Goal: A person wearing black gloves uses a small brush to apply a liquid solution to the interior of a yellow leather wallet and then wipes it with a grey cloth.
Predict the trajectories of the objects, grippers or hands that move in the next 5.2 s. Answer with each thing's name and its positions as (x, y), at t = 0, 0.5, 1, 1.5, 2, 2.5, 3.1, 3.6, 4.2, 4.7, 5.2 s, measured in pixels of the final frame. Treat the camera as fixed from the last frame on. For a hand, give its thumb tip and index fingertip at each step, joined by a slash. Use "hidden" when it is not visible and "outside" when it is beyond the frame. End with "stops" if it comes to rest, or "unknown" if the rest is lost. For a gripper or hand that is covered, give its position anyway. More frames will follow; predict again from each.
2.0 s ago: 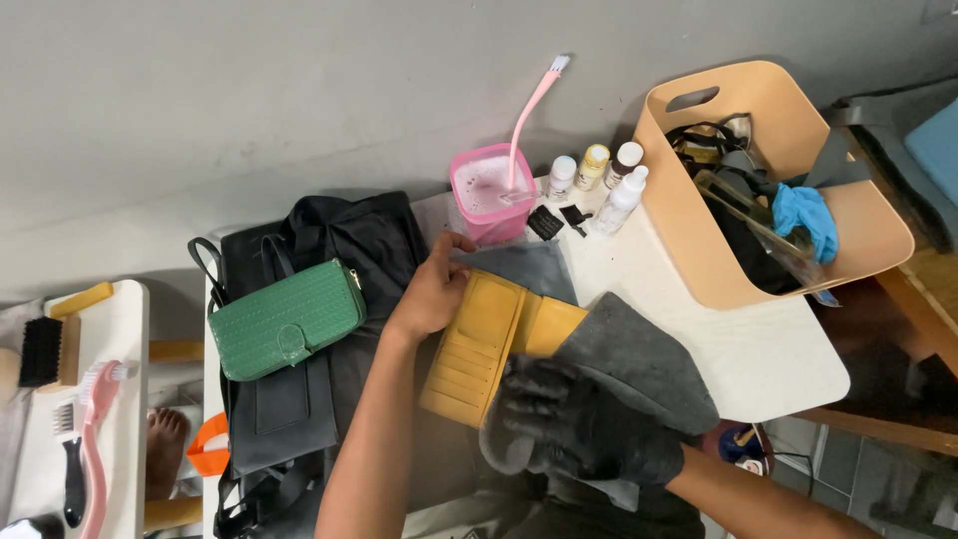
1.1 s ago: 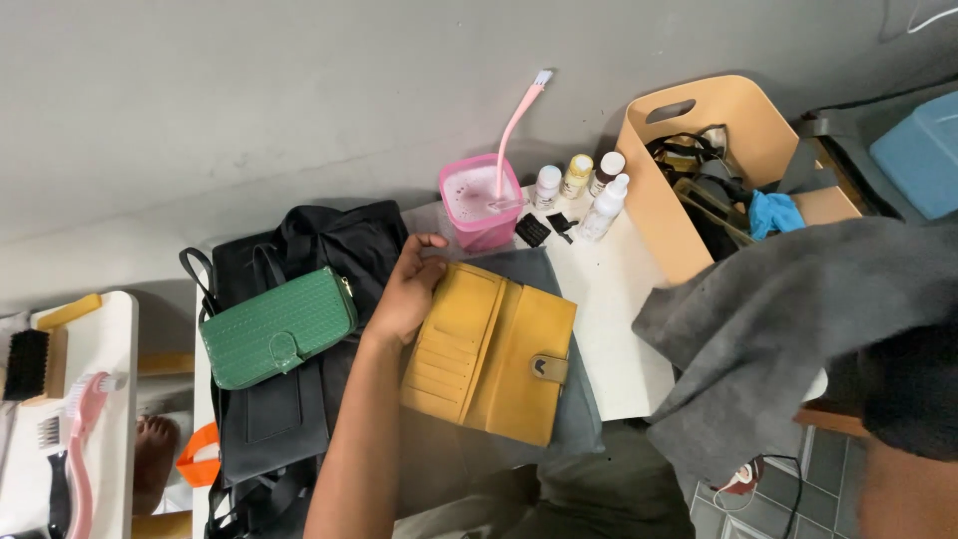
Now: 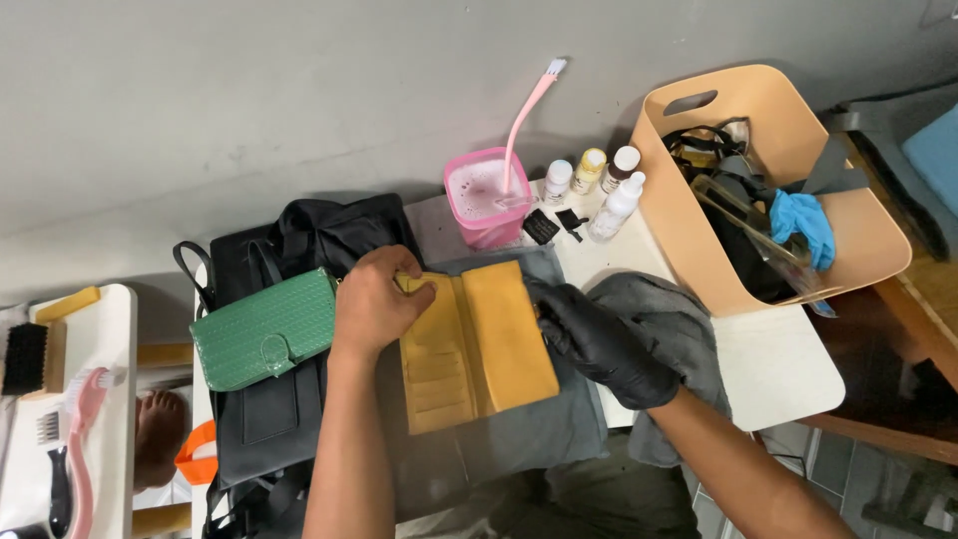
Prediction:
small clear toothbrush: (512, 201) (512, 201) (512, 201) (505, 205) (529, 196) (523, 205) (527, 227) (517, 306) (515, 302) (514, 292) (509, 303)
left hand: (429, 289)/(416, 275) (468, 319)/(467, 277) (468, 328)/(468, 270) (470, 329)/(467, 268) (472, 325)/(468, 266) (473, 326)/(468, 268) (476, 326)/(462, 271) (464, 328)/(455, 278) stops
right hand: (534, 333)/(520, 289) (500, 372)/(484, 331) (549, 307)/(534, 274) (508, 200)/(513, 193) (547, 234)/(543, 223) (558, 238)/(556, 226) (569, 257)/(559, 255) (547, 288)/(545, 283) (543, 304)/(545, 288) (539, 297)/(539, 289) (531, 302)/(532, 287)

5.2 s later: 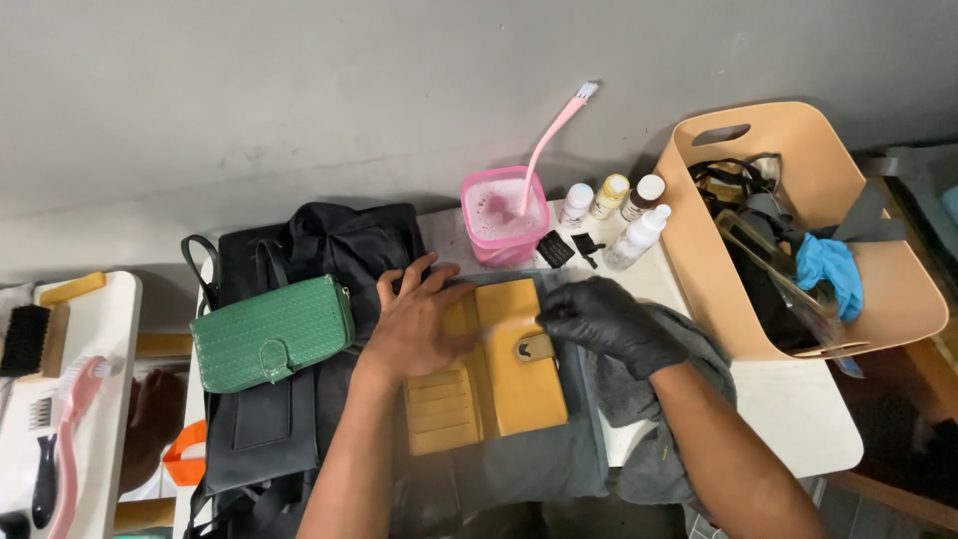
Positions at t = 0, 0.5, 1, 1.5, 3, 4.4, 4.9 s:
small clear toothbrush: (516, 323) (520, 336) (522, 220) (516, 211) (525, 303) (521, 326) (519, 340)
right hand: (539, 325)/(541, 309) (554, 325)/(550, 314) (539, 230)/(542, 224) (535, 207)/(538, 210) (558, 320)/(552, 300) (549, 325)/(545, 307) (552, 355)/(536, 321)

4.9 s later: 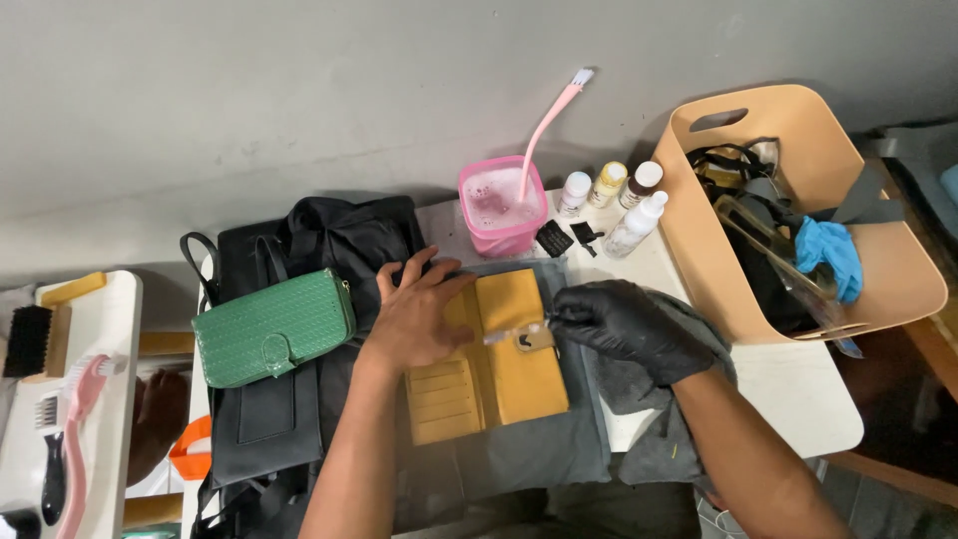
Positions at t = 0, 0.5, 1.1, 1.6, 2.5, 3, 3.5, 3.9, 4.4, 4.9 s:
small clear toothbrush: (521, 331) (542, 378) (533, 351) (537, 405) (554, 366) (565, 398) (561, 429) (574, 427) (590, 413) (568, 413)
right hand: (555, 345)/(538, 313) (575, 367)/(562, 342) (573, 375)/(558, 348) (572, 380)/(556, 359) (582, 385)/(571, 360) (595, 425)/(590, 396) (601, 447)/(601, 438) (614, 448)/(613, 442) (619, 447)/(620, 445) (600, 447)/(599, 435)

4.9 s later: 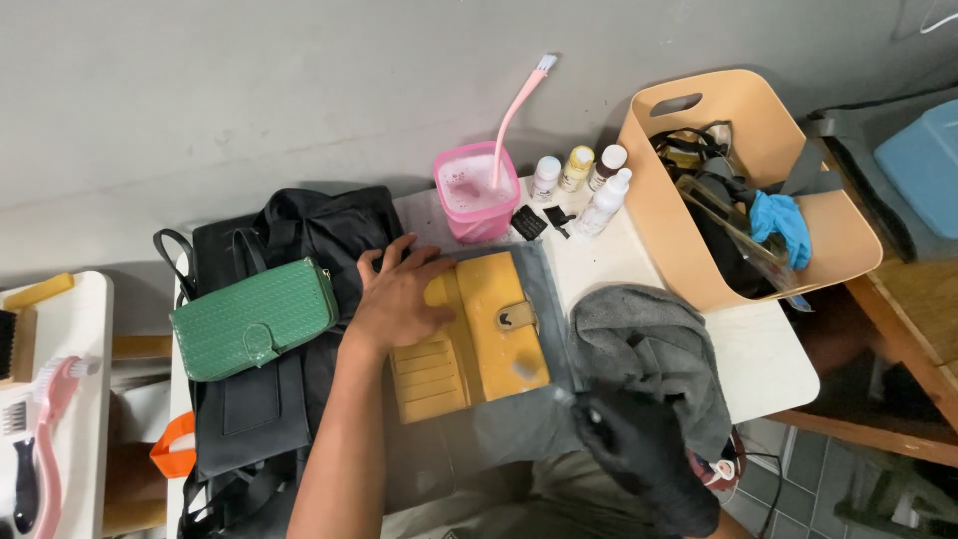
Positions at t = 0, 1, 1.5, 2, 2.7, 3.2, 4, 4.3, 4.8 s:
small clear toothbrush: (549, 385) (539, 372) (538, 340) (532, 332) (524, 327) (520, 305) (533, 287) (526, 285) (521, 281)
right hand: (582, 414)/(580, 404) (569, 393)/(567, 384) (566, 378)/(577, 380) (557, 369)/(562, 363) (538, 363)/(539, 358) (548, 344)/(547, 333) (550, 326)/(549, 315) (544, 318)/(546, 308) (537, 314)/(537, 302)

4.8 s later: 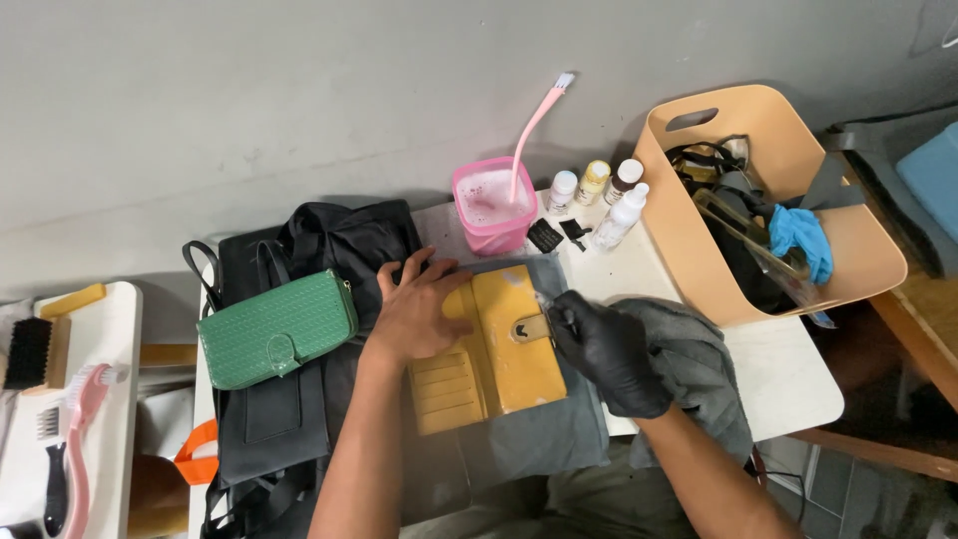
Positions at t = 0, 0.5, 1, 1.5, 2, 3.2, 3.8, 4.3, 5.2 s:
small clear toothbrush: (536, 295) (522, 303) (504, 306) (515, 293) (503, 300) (509, 293) (508, 286) (498, 306) (551, 317)
right hand: (551, 328)/(551, 316) (546, 330)/(544, 313) (529, 320)/(529, 305) (535, 322)/(537, 300) (531, 323)/(529, 307) (534, 322)/(530, 304) (528, 317)/(526, 301) (528, 323)/(528, 306) (573, 351)/(574, 342)

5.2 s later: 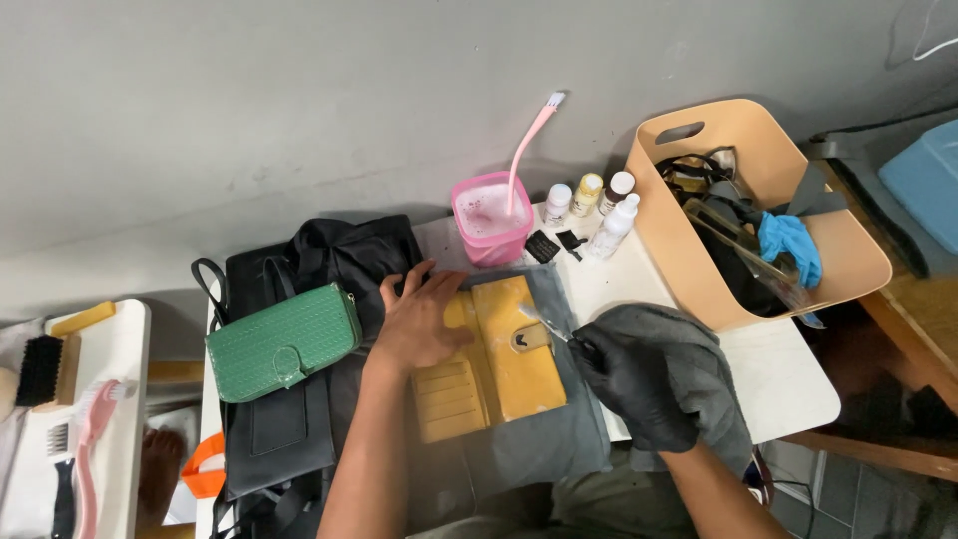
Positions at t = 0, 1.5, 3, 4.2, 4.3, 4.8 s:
small clear toothbrush: (549, 325) (535, 320) (522, 341) (546, 386) (549, 388) (559, 367)
right hand: (572, 357)/(572, 348) (565, 335)/(566, 327) (552, 355)/(553, 350) (568, 395)/(582, 399) (576, 400)/(591, 394) (589, 389)/(590, 378)

